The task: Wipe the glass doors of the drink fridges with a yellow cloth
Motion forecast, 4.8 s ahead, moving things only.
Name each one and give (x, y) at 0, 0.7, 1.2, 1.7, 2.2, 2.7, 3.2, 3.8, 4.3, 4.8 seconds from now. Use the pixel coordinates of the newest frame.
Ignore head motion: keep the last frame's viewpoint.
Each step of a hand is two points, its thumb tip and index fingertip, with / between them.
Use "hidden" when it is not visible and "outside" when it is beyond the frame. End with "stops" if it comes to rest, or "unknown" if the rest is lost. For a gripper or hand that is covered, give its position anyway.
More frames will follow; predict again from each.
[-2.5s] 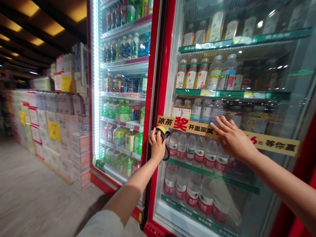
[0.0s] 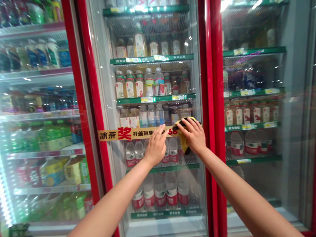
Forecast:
yellow and black cleaning cloth: (187, 132) (195, 131) (196, 139) (210, 123) (211, 116) (212, 157) (197, 143) (192, 143) (185, 145) (177, 147)
left hand: (162, 143)/(170, 129) (174, 138)/(178, 126) (177, 140)/(182, 129) (177, 140)/(183, 131) (177, 141)/(183, 131) (177, 142)/(184, 131) (177, 141)/(183, 131) (176, 144)/(183, 133) (152, 151)/(155, 138) (146, 154)/(145, 141)
right hand: (183, 133)/(176, 126) (188, 140)/(181, 132) (192, 147)/(185, 142) (207, 127)/(201, 120) (205, 125)/(200, 118) (210, 162)/(202, 156) (196, 149)/(194, 138) (190, 150)/(188, 140) (183, 153)/(175, 148) (174, 155)/(165, 152)

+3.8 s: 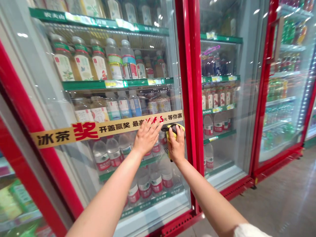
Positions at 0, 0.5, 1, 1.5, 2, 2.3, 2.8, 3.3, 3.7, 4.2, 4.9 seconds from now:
yellow and black cleaning cloth: (174, 132) (167, 135) (159, 139) (150, 140) (143, 137) (134, 145) (123, 145) (115, 146) (96, 155) (82, 158) (76, 185)
left hand: (157, 136)/(164, 123) (130, 149)/(132, 134) (123, 154)/(119, 138) (123, 155)/(121, 139) (123, 154)/(122, 139) (108, 170)/(105, 155) (91, 179)/(93, 162) (95, 179)/(94, 162) (87, 190)/(77, 173) (77, 202)/(59, 188) (72, 221)/(58, 205)
right hand: (172, 139)/(170, 129) (165, 144)/(157, 141) (156, 148)/(146, 147) (146, 151)/(135, 150) (140, 149)/(130, 150) (133, 158)/(120, 159) (122, 159)/(106, 161) (112, 160)/(100, 163) (94, 169)/(81, 172) (79, 174)/(66, 174) (74, 201)/(61, 203)

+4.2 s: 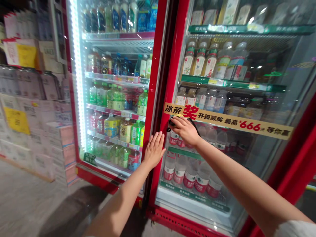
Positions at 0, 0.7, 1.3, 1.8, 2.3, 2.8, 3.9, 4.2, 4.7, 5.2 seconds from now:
yellow and black cleaning cloth: (178, 122) (167, 137) (165, 148) (173, 134) (190, 134) (214, 132) (256, 158) (267, 150) (266, 162) (263, 168)
left hand: (165, 148)/(164, 134) (160, 157)/(159, 143) (157, 164)/(157, 150) (162, 154)/(163, 140) (178, 146)/(180, 130) (191, 147)/(197, 132) (218, 160)/(230, 146) (227, 163)/(240, 151) (225, 165)/(237, 151) (225, 167)/(237, 151)
right hand: (173, 132)/(168, 128) (165, 146)/(159, 143) (162, 158)/(157, 154) (170, 145)/(163, 140) (187, 146)/(180, 140) (209, 144)/(202, 138) (249, 164)/(243, 153) (256, 159)/(251, 147) (259, 167)/(259, 153) (256, 176)/(258, 160)

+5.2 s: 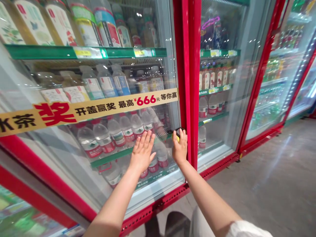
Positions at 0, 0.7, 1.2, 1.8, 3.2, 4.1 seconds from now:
yellow and black cleaning cloth: (178, 136) (177, 141) (176, 137) (161, 154) (131, 170) (129, 171)
left hand: (155, 153)/(153, 135) (155, 153)/(154, 135) (156, 154)/(154, 135) (146, 163)/(144, 149) (118, 198)/(109, 188) (108, 207)/(97, 198)
right hand: (177, 143)/(173, 132) (177, 151)/(173, 138) (172, 147)/(169, 138) (160, 161)/(152, 161) (129, 181)/(119, 180) (126, 182)/(116, 181)

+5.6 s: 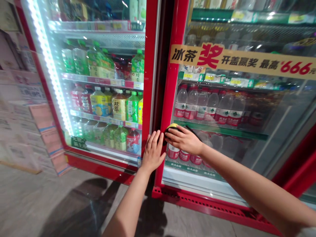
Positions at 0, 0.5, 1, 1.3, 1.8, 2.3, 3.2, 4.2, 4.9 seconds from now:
yellow and black cleaning cloth: (174, 130) (173, 126) (174, 133) (173, 139) (190, 136) (220, 139) (263, 153) (269, 163) (264, 172)
left hand: (165, 150)/(163, 133) (163, 155)/(159, 140) (156, 157)/(156, 144) (156, 152)/(158, 140) (170, 145)/(173, 134) (185, 147)/(190, 136) (208, 160)/(218, 150) (218, 169)/(232, 161) (212, 172)/(227, 165)
right hand: (171, 141)/(165, 139) (171, 140)/(162, 137) (168, 147)/(159, 142) (168, 151)/(159, 146) (181, 146)/(175, 139) (210, 149)/(205, 140) (250, 159)/(249, 148) (260, 168)/(259, 155) (254, 174)/(257, 163)

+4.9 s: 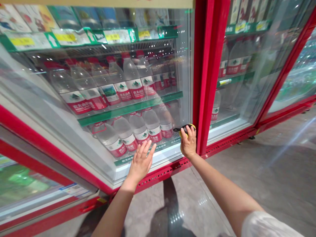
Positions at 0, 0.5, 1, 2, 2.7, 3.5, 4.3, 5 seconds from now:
yellow and black cleaning cloth: (188, 130) (165, 146) (150, 148) (111, 157) (97, 166) (110, 181) (116, 187) (128, 158)
left hand: (151, 156)/(156, 145) (133, 162)/(139, 151) (110, 175)/(111, 163) (80, 191)/(81, 175) (69, 197)/(71, 177) (79, 203)/(83, 183) (79, 198)/(81, 180) (98, 188)/(103, 173)
right hand: (184, 136)/(181, 126) (164, 155)/(154, 157) (150, 157)/(138, 161) (110, 171)/(93, 173) (95, 181)/(72, 182) (106, 197)/(95, 198) (114, 199)/(105, 204) (128, 172)/(113, 175)

